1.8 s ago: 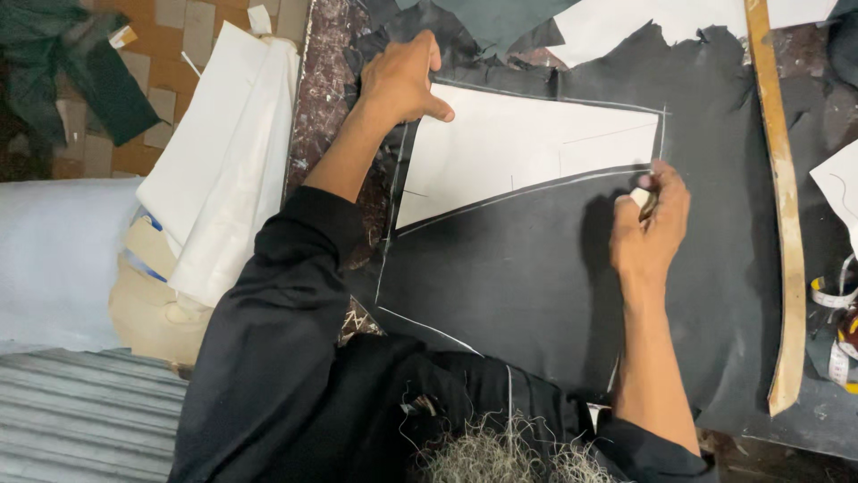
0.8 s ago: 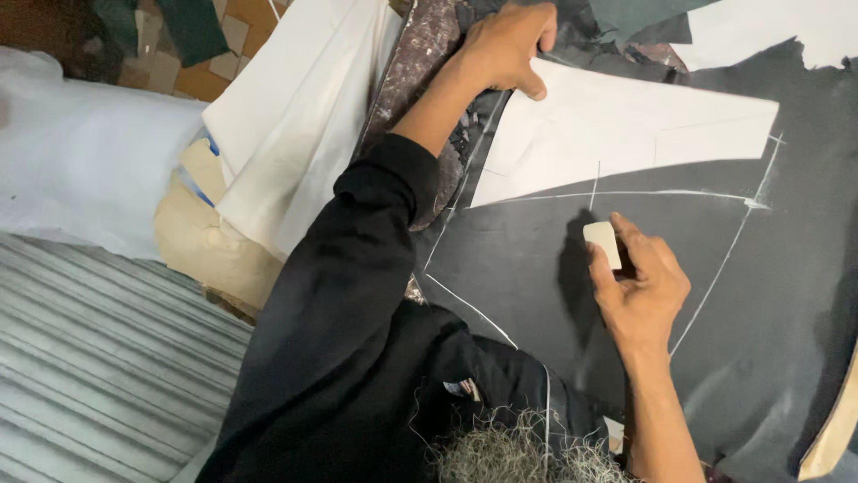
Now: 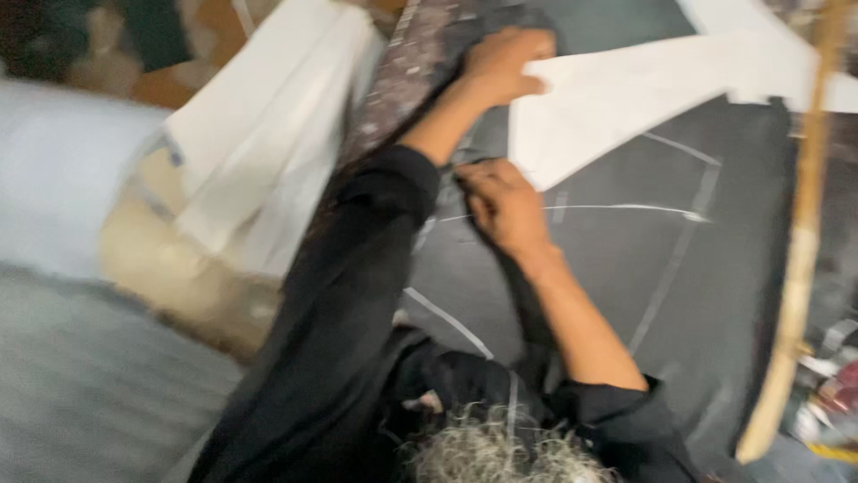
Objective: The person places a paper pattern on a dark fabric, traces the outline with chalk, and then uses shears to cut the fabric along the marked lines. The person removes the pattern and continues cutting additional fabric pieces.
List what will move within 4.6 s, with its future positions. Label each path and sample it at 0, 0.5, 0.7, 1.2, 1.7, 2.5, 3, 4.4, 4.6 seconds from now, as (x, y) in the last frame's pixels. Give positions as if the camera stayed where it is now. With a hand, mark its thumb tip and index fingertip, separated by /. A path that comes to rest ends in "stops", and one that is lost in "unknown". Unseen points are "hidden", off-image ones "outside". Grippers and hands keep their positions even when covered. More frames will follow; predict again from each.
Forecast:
tapered white paper pattern: (603, 105) (592, 131) (620, 152) (760, 299) (741, 371) outside (819, 377) outside outside
white tailor's chalk: (708, 256) (815, 254) outside outside outside outside outside outside outside
left hand: (542, 88)/(540, 58) (532, 115)/(514, 99) (551, 170)/(539, 166) (678, 339)/(703, 322) (732, 351)/(701, 338) outside outside outside outside
right hand: (470, 190)/(454, 173) (809, 274)/(831, 245) outside outside outside outside outside outside outside

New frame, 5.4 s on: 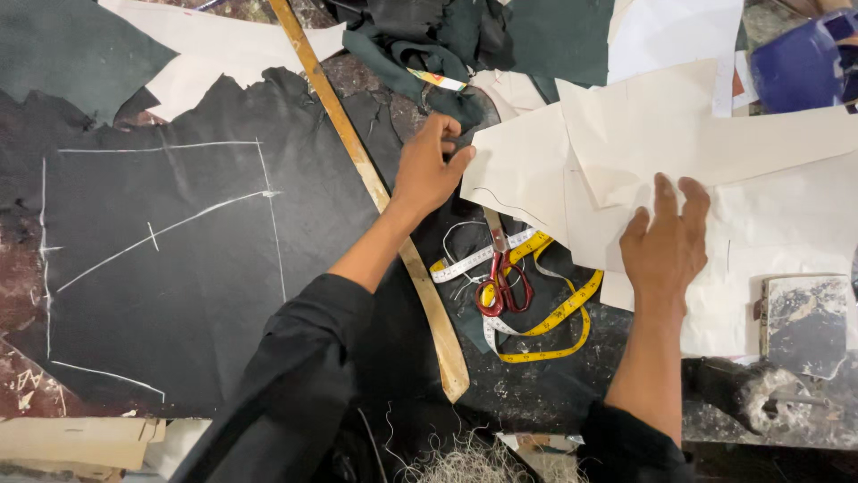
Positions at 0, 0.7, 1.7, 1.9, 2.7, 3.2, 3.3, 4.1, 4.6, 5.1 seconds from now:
broad white paper pattern sheet: (563, 188) (471, 217) stops
red-handled shears: (500, 255) (500, 255) (486, 252) (444, 317) outside outside outside outside outside outside
black chalk-marked fabric: (201, 275) (201, 275) (201, 275) (201, 275) (152, 338) (151, 344) (153, 342) (152, 335) stops
left hand: (468, 149)/(451, 127) (227, 402)/(223, 397) outside outside outside outside outside outside outside outside

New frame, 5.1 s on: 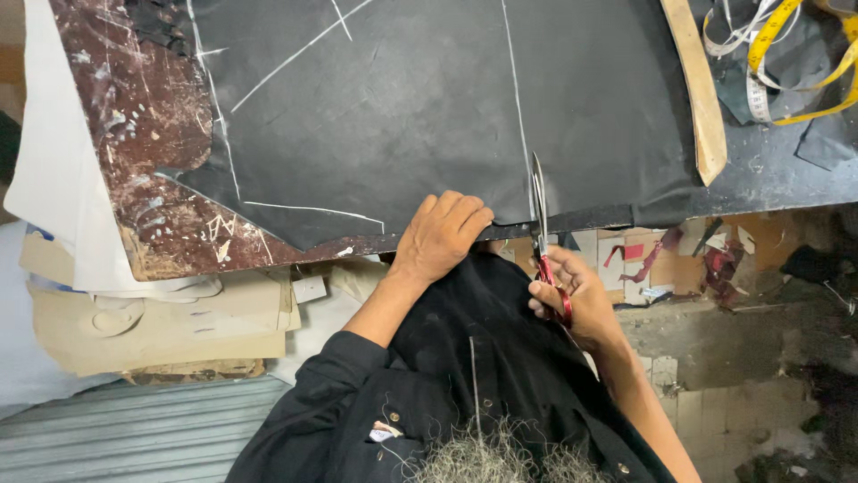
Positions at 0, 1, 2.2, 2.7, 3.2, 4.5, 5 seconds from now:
red-handled shears: (542, 248) (540, 227) (567, 223) (569, 215) (552, 198) (538, 130) (528, 83)
black chalk-marked fabric: (426, 89) (423, 88) (420, 124) (424, 114) (402, 107) (411, 76) (401, 76)
right hand: (534, 285)/(538, 263) (526, 255)/(524, 258) (564, 252)/(561, 261) (563, 247)/(561, 262) (549, 217)/(542, 250) (528, 148)/(537, 188) (513, 107)/(523, 150)

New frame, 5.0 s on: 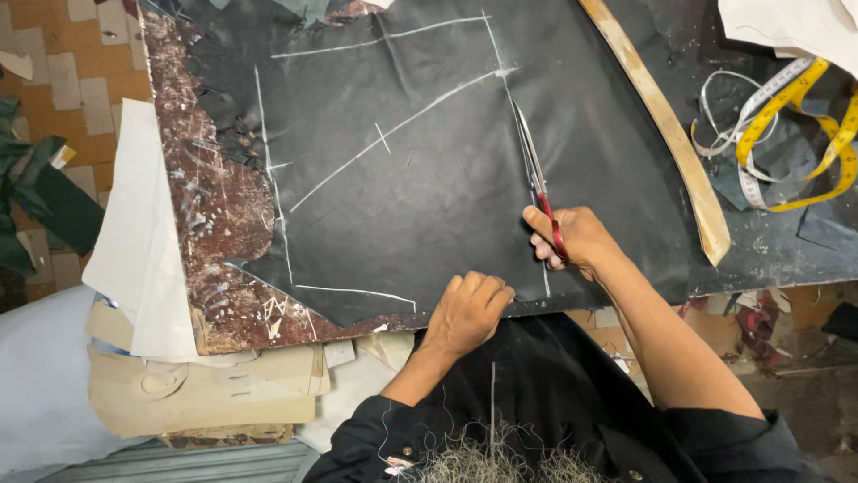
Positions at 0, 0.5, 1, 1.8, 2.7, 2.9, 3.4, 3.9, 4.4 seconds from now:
red-handled shears: (539, 185) (537, 155) (524, 128) (532, 64) (533, 8) (514, 16) (490, 18) (457, 26) (426, 37)
left hand: (503, 301)/(510, 291) (501, 302)/(509, 296) (502, 305)/(504, 304) (467, 171)/(451, 169) (478, 171)/(462, 168) (480, 168)/(463, 166) (481, 169)/(463, 170) stops
right hand: (527, 206)/(537, 240) (522, 172)/(534, 208) (511, 141)/(524, 179) (547, 56)/(560, 106) (559, 28)/(603, 4) (540, 36)/(582, 12) (518, 40)/(556, 13) (484, 45)/(517, 26) (453, 55)/(482, 40)

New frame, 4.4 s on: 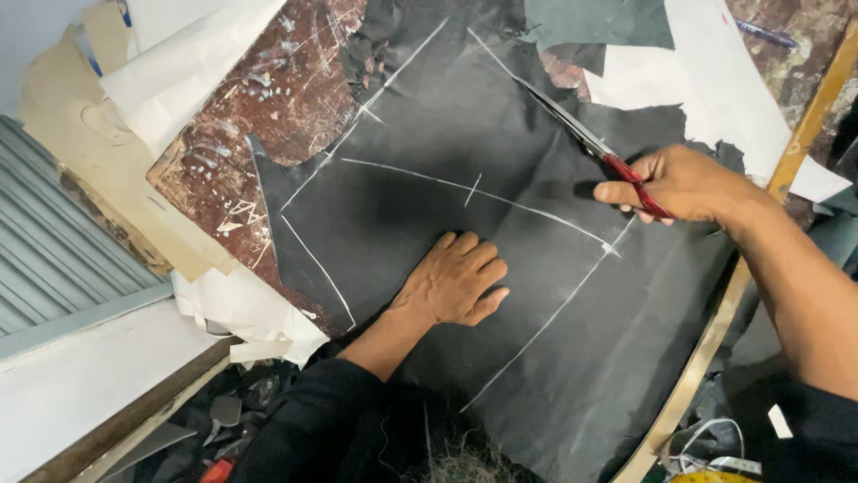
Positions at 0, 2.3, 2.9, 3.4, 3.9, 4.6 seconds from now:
red-handled shears: (603, 153) (527, 94) (493, 389) (440, 421) (342, 372) (281, 333)
black chalk-marked fabric: (485, 235) (485, 235) (485, 235) (485, 235) (485, 235) (427, 278)
right hand: (600, 197)/(632, 211) (525, 143)/(575, 159) (504, 436)/(511, 441) (444, 445)/(448, 465) (330, 401)/(325, 409) (249, 350)/(245, 339)

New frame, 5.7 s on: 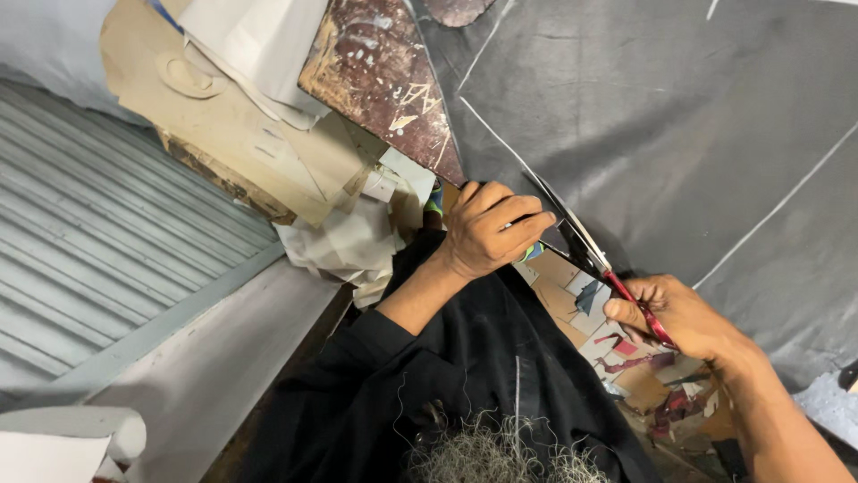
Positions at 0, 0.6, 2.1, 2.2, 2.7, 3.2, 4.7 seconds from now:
red-handled shears: (601, 266) (580, 226) (495, 218) (472, 210) (440, 126) (435, 116) (495, 27)
black chalk-marked fabric: (684, 121) (682, 112) (668, 115) (668, 115) (649, 91) (647, 86) (655, 60)
left hand: (548, 221)/(551, 215) (548, 220)/(552, 211) (384, 44)/(397, 38) (410, 44)/(426, 26) (450, 61)/(452, 52) (446, 60)/(445, 54) outside
right hand: (603, 306)/(618, 324) (586, 259)/(605, 284) (510, 231)/(477, 276) (497, 230)/(447, 268) (423, 137)/(386, 165) (417, 123)/(387, 158) (494, 27)/(447, 78)

